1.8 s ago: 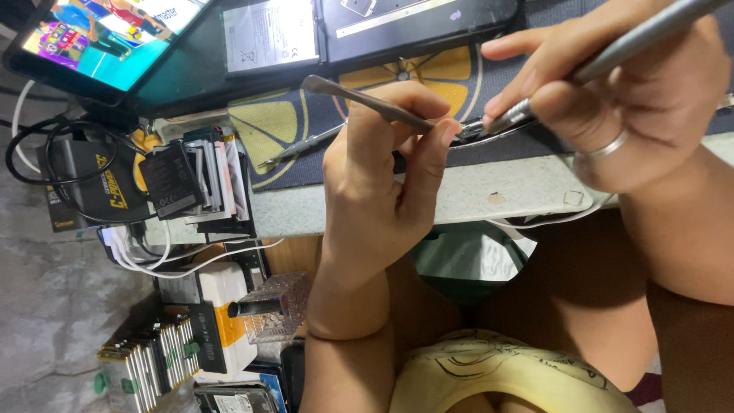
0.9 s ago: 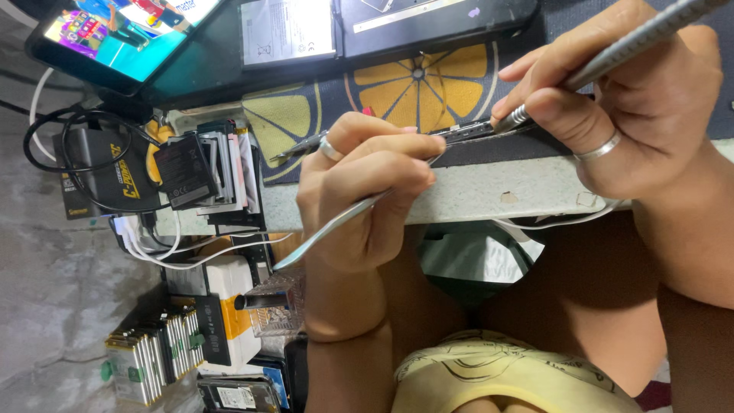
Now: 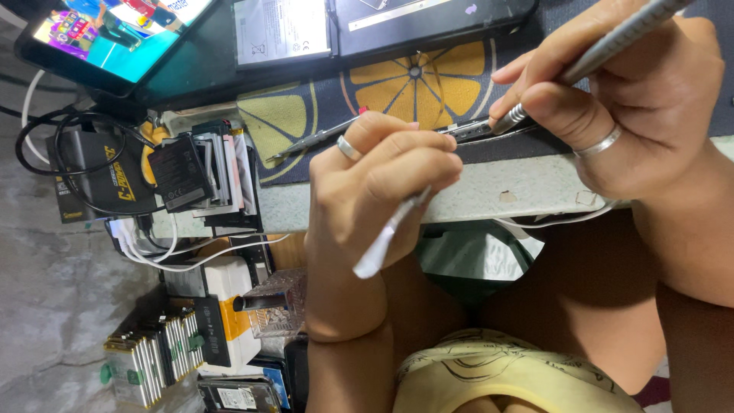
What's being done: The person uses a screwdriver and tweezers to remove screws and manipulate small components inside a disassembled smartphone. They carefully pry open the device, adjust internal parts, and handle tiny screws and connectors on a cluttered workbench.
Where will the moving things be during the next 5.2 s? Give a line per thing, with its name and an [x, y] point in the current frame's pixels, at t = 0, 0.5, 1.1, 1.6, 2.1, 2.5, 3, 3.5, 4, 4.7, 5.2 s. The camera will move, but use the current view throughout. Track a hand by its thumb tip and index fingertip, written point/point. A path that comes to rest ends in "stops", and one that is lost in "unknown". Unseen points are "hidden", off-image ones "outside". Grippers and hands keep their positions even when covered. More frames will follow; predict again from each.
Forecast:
flat metal pry spudger: [407, 206] [422, 162] [407, 103] [402, 104] [402, 109] [406, 110] [427, 112] [426, 147] [345, 203] [346, 236] [339, 229]
silver ribbed pen-shaped precision tool: [602, 49] [619, 33] [619, 38] [667, 44] [640, 84] [641, 76] [618, 75] [617, 59] [605, 56] stops
black disassembled smartphone: [479, 131] [504, 109] [504, 118] [502, 120] [490, 124] [492, 122] [494, 120] [501, 128] [481, 135] stops
left hand: [469, 170]/[447, 152] [474, 130]/[462, 119] [463, 108]/[450, 93] [456, 110]/[441, 99] [467, 109]/[452, 96] [466, 111]/[451, 99] [468, 115]/[453, 104] [472, 136]/[458, 125] [410, 172]/[399, 146] [415, 187]/[395, 175] [414, 183]/[392, 172]
right hand: [525, 92]/[532, 72] [582, 69]/[572, 69] [581, 73]/[586, 54] [582, 92]/[591, 70] [551, 111]/[553, 97] [554, 101]/[550, 87] [605, 95]/[578, 95] [555, 96]/[561, 82] [537, 93]/[554, 81] [549, 82]/[566, 79] [547, 88]/[562, 82]

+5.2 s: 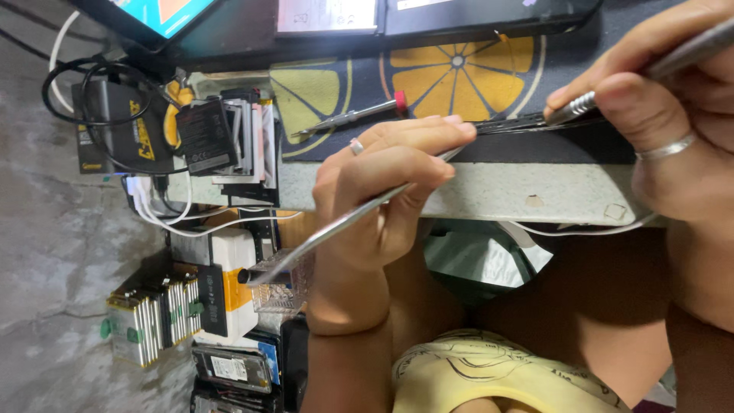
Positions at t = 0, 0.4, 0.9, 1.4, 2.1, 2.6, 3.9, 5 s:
flat metal pry spudger: [369, 206] [410, 202] [427, 207] [466, 222] [496, 192] [486, 133] [463, 105] [464, 101]
silver ribbed pen-shaped precision tool: [677, 60] [686, 52] [685, 50] [671, 53] [681, 67] [682, 65] [672, 103] [719, 70]
black disassembled smartphone: [525, 123] [540, 122] [535, 124] [531, 121] [535, 122] [538, 123] [530, 124] [549, 111]
left hand: [454, 168]/[433, 154] [482, 167]/[467, 148] [493, 164]/[484, 150] [493, 167]/[499, 153] [526, 162]/[516, 143] [525, 126]/[505, 132] [511, 109]/[497, 111] [524, 95]/[514, 99]
right hand: [604, 87]/[616, 84] [605, 86]/[621, 82] [600, 84]/[617, 76] [601, 81]/[612, 79] [616, 88]/[627, 93] [608, 85]/[622, 82] [609, 107]/[613, 110] [635, 99]/[646, 95]

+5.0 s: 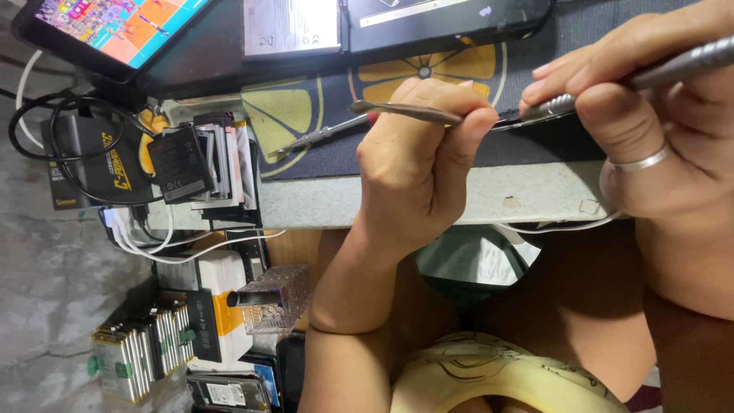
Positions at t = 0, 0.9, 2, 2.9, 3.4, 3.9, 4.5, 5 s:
flat metal pry spudger: [430, 115] [415, 139] [437, 251] [432, 138] [403, 111] [400, 103] [433, 114] [432, 132]
silver ribbed pen-shaped precision tool: [659, 75] [630, 73] [628, 63] [634, 71] [632, 62] [637, 64] [630, 104] [617, 85]
black disassembled smartphone: [510, 119] [502, 127] [500, 131] [503, 131] [502, 133] [498, 132] stops
left hand: [486, 105]/[477, 110] [478, 133]/[477, 126] [504, 202]/[478, 171] [481, 128]/[466, 135] [464, 114]/[452, 123] [461, 114]/[448, 116] [483, 111]/[474, 116] [481, 121]/[476, 120]
right hand: [586, 106]/[600, 99] [552, 93]/[567, 91] [553, 102]/[569, 86] [560, 99]/[579, 91] [553, 99]/[571, 87] [554, 114]/[571, 86] [534, 122]/[547, 99] [528, 111]/[553, 83]

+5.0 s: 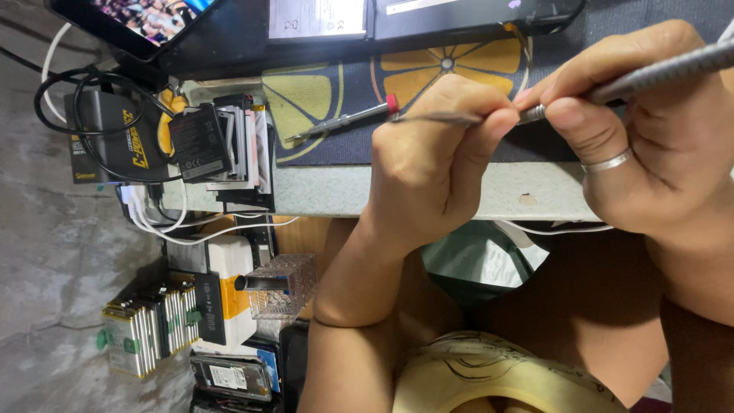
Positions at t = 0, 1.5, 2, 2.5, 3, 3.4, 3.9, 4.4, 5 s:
flat metal pry spudger: [456, 118] [476, 225] [426, 122] [413, 95] [408, 97] [407, 103] [393, 152] [413, 200] [419, 138]
silver ribbed pen-shaped precision tool: [648, 77] [646, 59] [656, 59] [649, 62] [658, 110] [635, 109] [642, 67] [638, 64] [635, 66]
black disassembled smartphone: [522, 118] [509, 123] [515, 126] [511, 128] [507, 122] [495, 124] stops
left hand: [507, 109]/[501, 108] [520, 166]/[495, 151] [493, 115]/[477, 122] [474, 102]/[459, 106] [474, 102]/[458, 107] [472, 104]/[457, 111] [442, 140]/[433, 130] [491, 162]/[466, 140] [479, 121]/[459, 125]
right hand: [555, 102]/[582, 74] [556, 96]/[572, 80] [555, 100]/[573, 78] [553, 104]/[571, 79] [559, 120]/[562, 105] [541, 125]/[566, 98] [541, 101]/[563, 71] [546, 96]/[567, 72] [543, 100]/[559, 77]

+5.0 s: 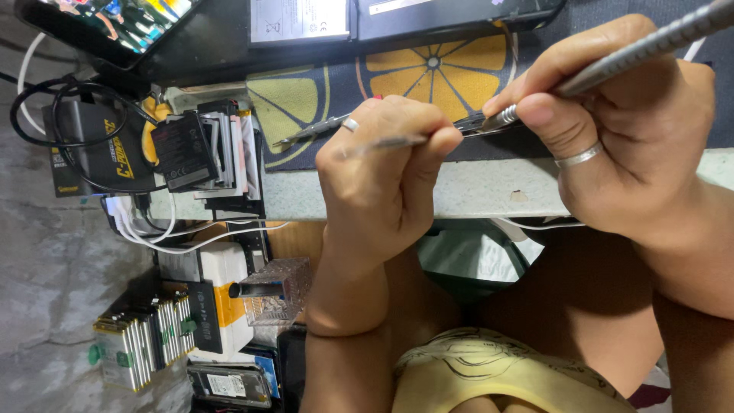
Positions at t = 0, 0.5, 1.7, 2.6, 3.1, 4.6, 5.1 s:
flat metal pry spudger: [401, 141] [390, 93] [380, 84] [367, 129] [392, 133] [469, 20] outside
silver ribbed pen-shaped precision tool: [617, 61] [615, 69] [611, 118] [590, 76] [650, 70] [531, 139] [523, 135]
black disassembled smartphone: [477, 124] [475, 129] [469, 136] [459, 129] [474, 110] [500, 71] [500, 71]
left hand: [461, 122]/[441, 127] [450, 102]/[432, 109] [439, 105]/[426, 110] [418, 124]/[418, 123] [440, 118]/[433, 109] [545, 86]/outside [527, 48]/[527, 25]
right hand: [526, 99]/[541, 74] [529, 108]/[544, 83] [516, 133]/[531, 105] [499, 115]/[516, 88] [548, 96]/[562, 77] [581, 0]/[518, 137] [542, 18]/[517, 157]

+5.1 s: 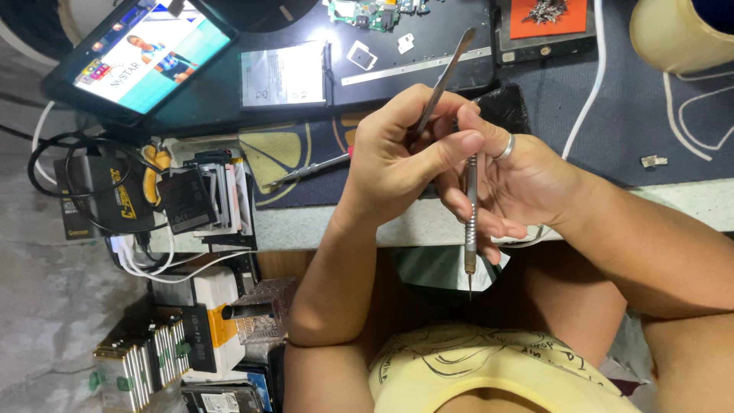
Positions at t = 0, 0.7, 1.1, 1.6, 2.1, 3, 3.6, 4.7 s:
flat metal pry spudger: [434, 101] [431, 92] [447, 91] [446, 98] [448, 110] [436, 105] [435, 108] [443, 114]
silver ribbed pen-shaped precision tool: [471, 197] [470, 198] [479, 193] [485, 205] [502, 212] [535, 194] [518, 198] [511, 198]
left hand: [468, 138]/[467, 120] [470, 128]/[465, 119] [466, 138]/[481, 111] [469, 140]/[480, 129] [478, 147]/[495, 116] [479, 141]/[491, 125] [472, 125]/[494, 126] [495, 152]/[500, 121]
right hand: [480, 107]/[469, 213] [479, 111]/[468, 213] [485, 102]/[483, 218] [484, 110]/[495, 231] [496, 114]/[513, 236] [481, 118]/[522, 205] [487, 116]/[514, 205] [492, 111]/[516, 204]

